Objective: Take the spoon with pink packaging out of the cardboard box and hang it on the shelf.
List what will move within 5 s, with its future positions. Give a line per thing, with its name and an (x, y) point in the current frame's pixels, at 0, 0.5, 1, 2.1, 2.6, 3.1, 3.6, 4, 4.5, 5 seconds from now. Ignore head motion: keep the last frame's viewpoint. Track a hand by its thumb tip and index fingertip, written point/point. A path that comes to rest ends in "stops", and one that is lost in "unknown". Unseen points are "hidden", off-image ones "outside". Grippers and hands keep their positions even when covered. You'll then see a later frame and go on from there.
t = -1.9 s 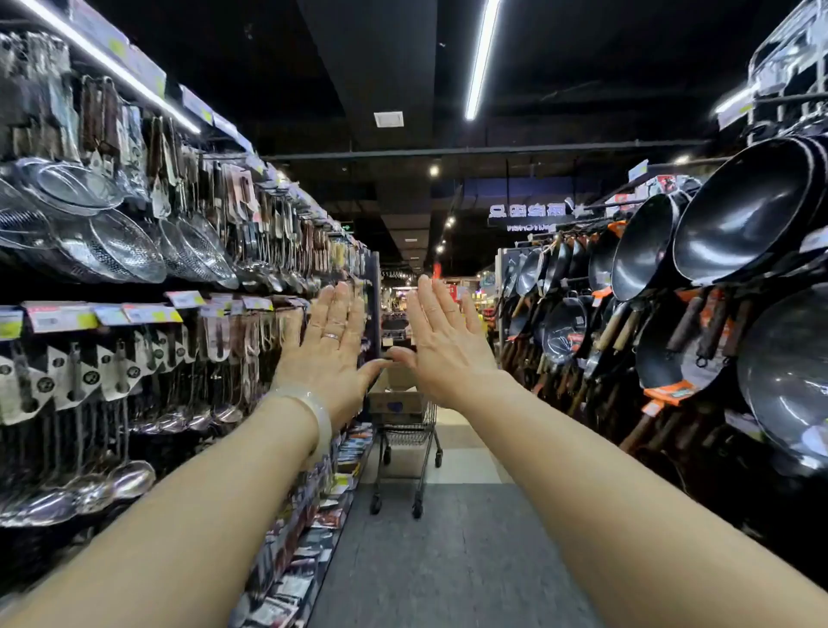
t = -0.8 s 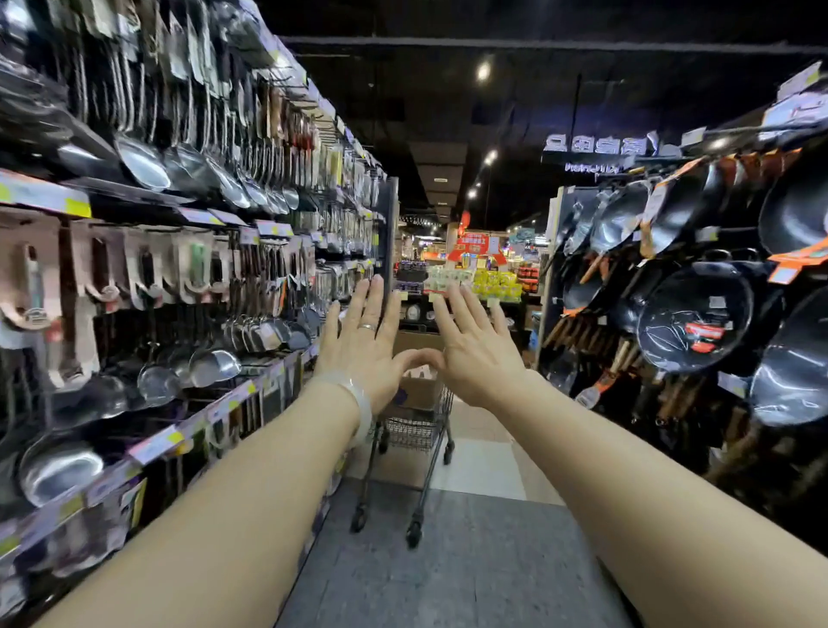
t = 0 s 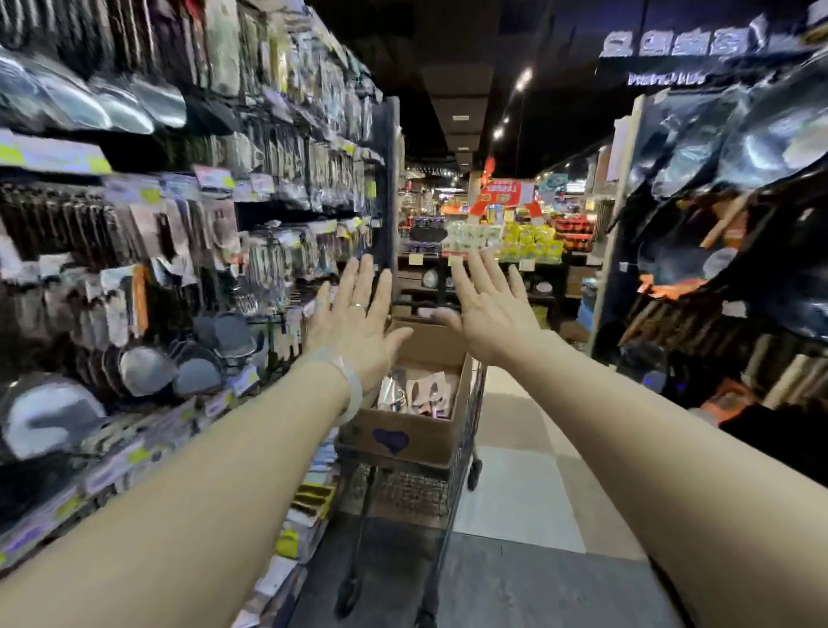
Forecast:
steel spatula with pink card: hidden (416, 404) (416, 404) (416, 412) (413, 381) (411, 376) (408, 374) (406, 377) (400, 382) (398, 387)
left hand: (409, 318)/(385, 260) (411, 308)/(399, 281) (405, 360)/(398, 350) (406, 407)/(406, 413) (416, 378)/(416, 380) (412, 375)/(415, 371) (401, 370)/(405, 367) (408, 371)/(409, 369) (403, 378)/(403, 375) (401, 385)/(401, 381)
right hand: (433, 302)/(453, 252) (412, 303)/(423, 278) (412, 352)/(420, 341) (418, 417)/(419, 413) (415, 386)/(414, 381) (411, 378)/(411, 377) (408, 382)/(407, 379) (406, 385)/(405, 381) (421, 400)/(424, 403) (432, 414)/(436, 416)

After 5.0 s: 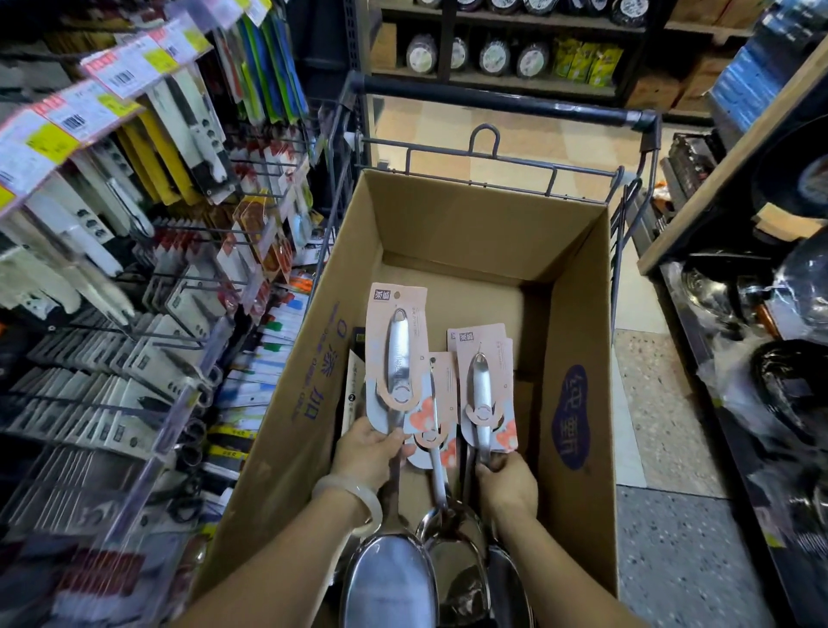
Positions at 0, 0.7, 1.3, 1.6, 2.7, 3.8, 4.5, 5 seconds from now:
steel spatula with pink card: (393, 464) (387, 456) (379, 449) (368, 445) (330, 384) hidden hidden hidden
steel spatula with pink card: (441, 492) (440, 479) (453, 491) (455, 486) (449, 356) hidden hidden hidden
left hand: (400, 431)/(401, 427) (392, 428)/(396, 419) (382, 416)/(387, 404) (369, 413)/(375, 400) (328, 350)/(331, 331) unknown
right hand: (481, 462)/(489, 469) (443, 476)/(437, 468) (446, 488)/(441, 489) (454, 483)/(444, 473) (433, 337)/(421, 332) unknown

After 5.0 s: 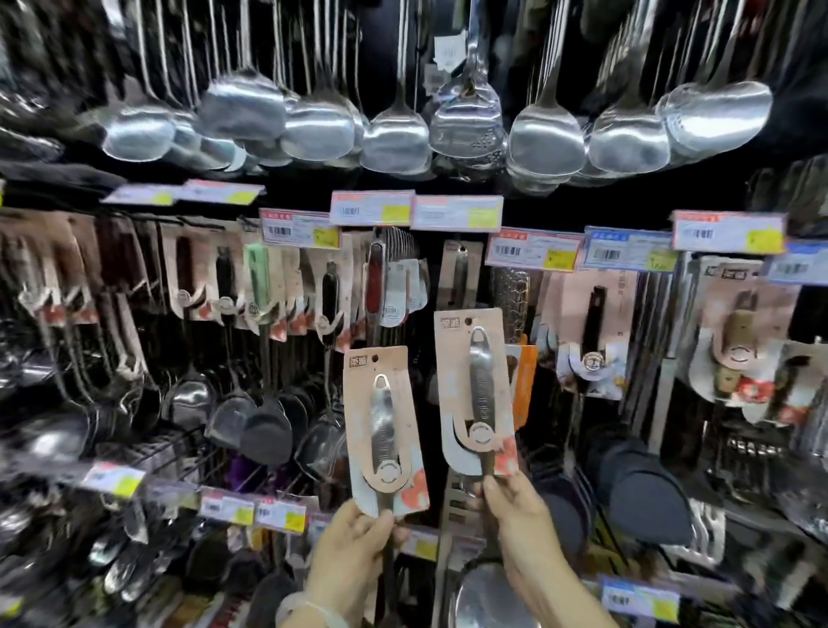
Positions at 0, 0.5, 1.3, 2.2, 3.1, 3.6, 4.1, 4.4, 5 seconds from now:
steel spatula with pink card: (387, 518) (367, 454) (362, 452) (361, 446) (393, 449) (440, 431) (431, 385) (424, 382) (435, 377)
steel spatula with pink card: (489, 479) (452, 378) (453, 388) (448, 367) (442, 342) (442, 342) hidden hidden hidden
left hand: (389, 514)/(390, 501) (371, 454)/(375, 439) (365, 455)/(370, 438) (366, 449)/(370, 434) (396, 460)/(399, 441) (446, 441)/(451, 420) (438, 378)/(451, 362) (432, 375)/(444, 360) (440, 363)/(449, 356)
right hand: (482, 480)/(478, 465) (449, 368)/(443, 360) (453, 377)/(445, 370) (449, 361)/(441, 360) (452, 362)/(423, 371) (439, 400)/(450, 378) (436, 340)/(452, 323) (427, 336)/(440, 320) (441, 326)/(451, 311)

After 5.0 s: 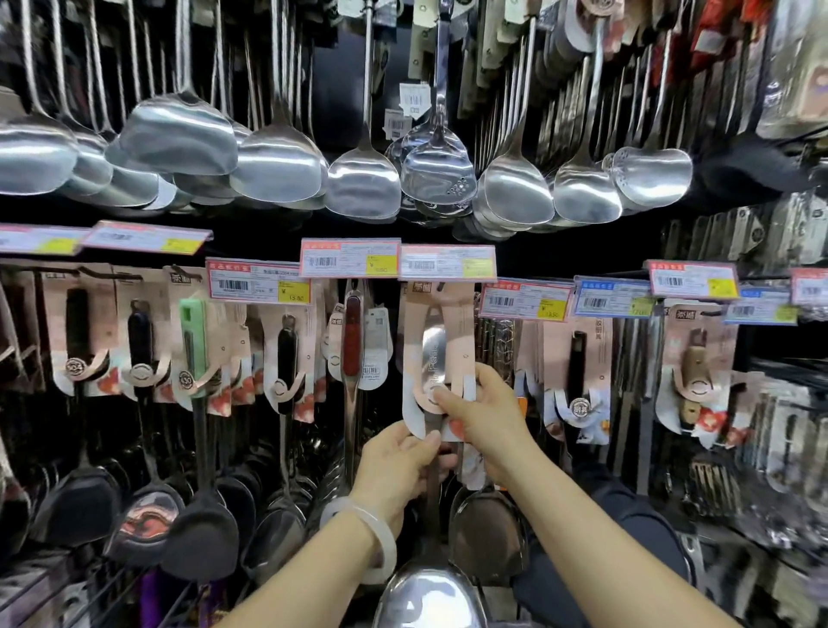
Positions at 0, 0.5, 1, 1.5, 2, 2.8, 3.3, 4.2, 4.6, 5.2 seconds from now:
left hand: (437, 429)/(447, 421) (442, 450)/(443, 438) (433, 440)/(431, 420) (434, 440)/(436, 425) (434, 440)/(426, 432) (441, 421)/(430, 414) (443, 413)/(437, 407) (442, 414)/(441, 405) (441, 412)/(437, 395) (434, 413)/(429, 398)
right hand: (435, 386)/(443, 368) (430, 398)/(465, 346) (443, 417)/(440, 366) (442, 408)/(442, 367) (461, 392)/(455, 370) (426, 396)/(444, 374) (425, 388)/(445, 368) (424, 474)/(425, 473) (426, 458)/(423, 455) (422, 458)/(414, 454)

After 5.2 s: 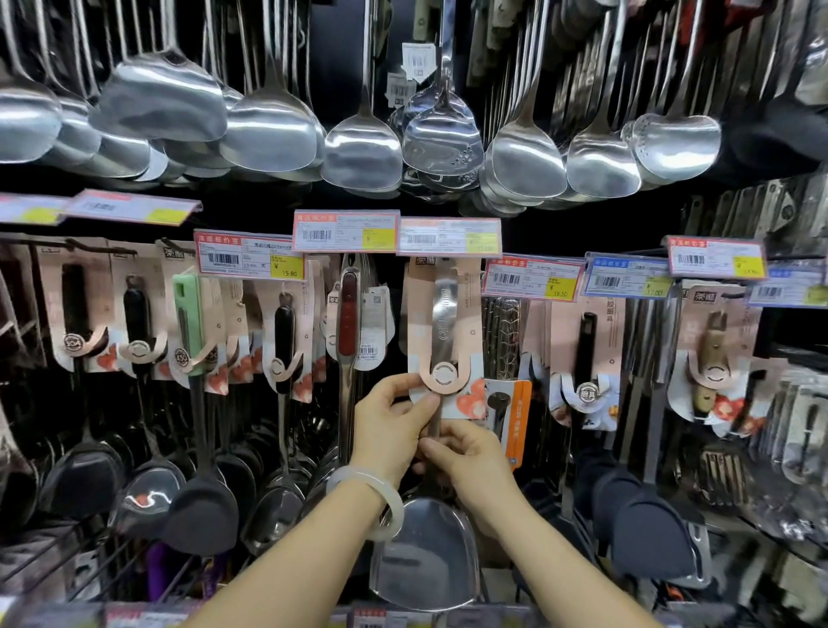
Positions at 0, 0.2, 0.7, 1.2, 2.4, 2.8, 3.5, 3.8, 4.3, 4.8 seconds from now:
steel spatula with pink card: (436, 427) (430, 431) (435, 413) (429, 394) (423, 364) (423, 366) (426, 378) stops
left hand: (433, 396)/(429, 380) (428, 394)/(425, 377) (430, 401)/(431, 395) (424, 386)/(401, 380) (409, 372)/(416, 369) (411, 369)/(407, 367) (509, 427)/(502, 380) (683, 576)/(673, 482) outside outside
right hand: (420, 441)/(412, 436) (414, 440)/(408, 435) (423, 429)/(418, 437) (420, 372)/(421, 322) (428, 357)/(422, 308) (428, 349)/(426, 311) (558, 464)/(546, 416) outside/(767, 567) outside unknown

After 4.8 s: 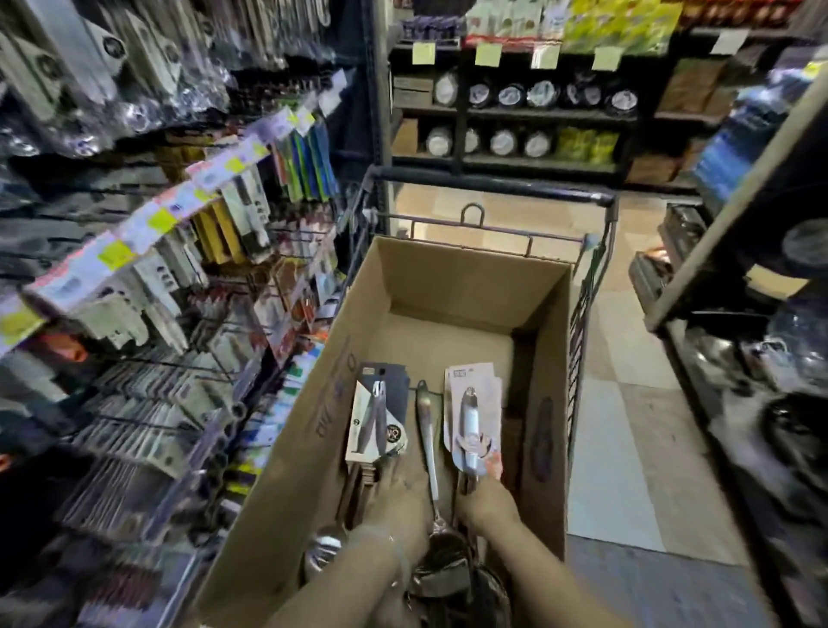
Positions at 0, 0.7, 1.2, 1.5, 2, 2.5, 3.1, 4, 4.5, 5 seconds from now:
steel spoon with pink card: (471, 482) (474, 479) (452, 431) (444, 412) (392, 447) (378, 444) (328, 423) hidden hidden hidden
bare steel spatula without card: (433, 492) (433, 492) (433, 492) (433, 492) (433, 492) (431, 487) (438, 401) hidden hidden hidden
left hand: (420, 510)/(422, 452) (434, 500)/(437, 484) (457, 430)/(468, 437) (445, 398)/(458, 403) (393, 435)/(407, 443) (378, 436)/(390, 442) (327, 400)/(346, 406) unknown
right hand: (456, 498)/(467, 489) (476, 495)/(479, 501) (458, 446)/(459, 451) (444, 417)/(442, 418) (440, 489)/(438, 483) (431, 480)/(426, 473) (430, 388)/(421, 398) unknown

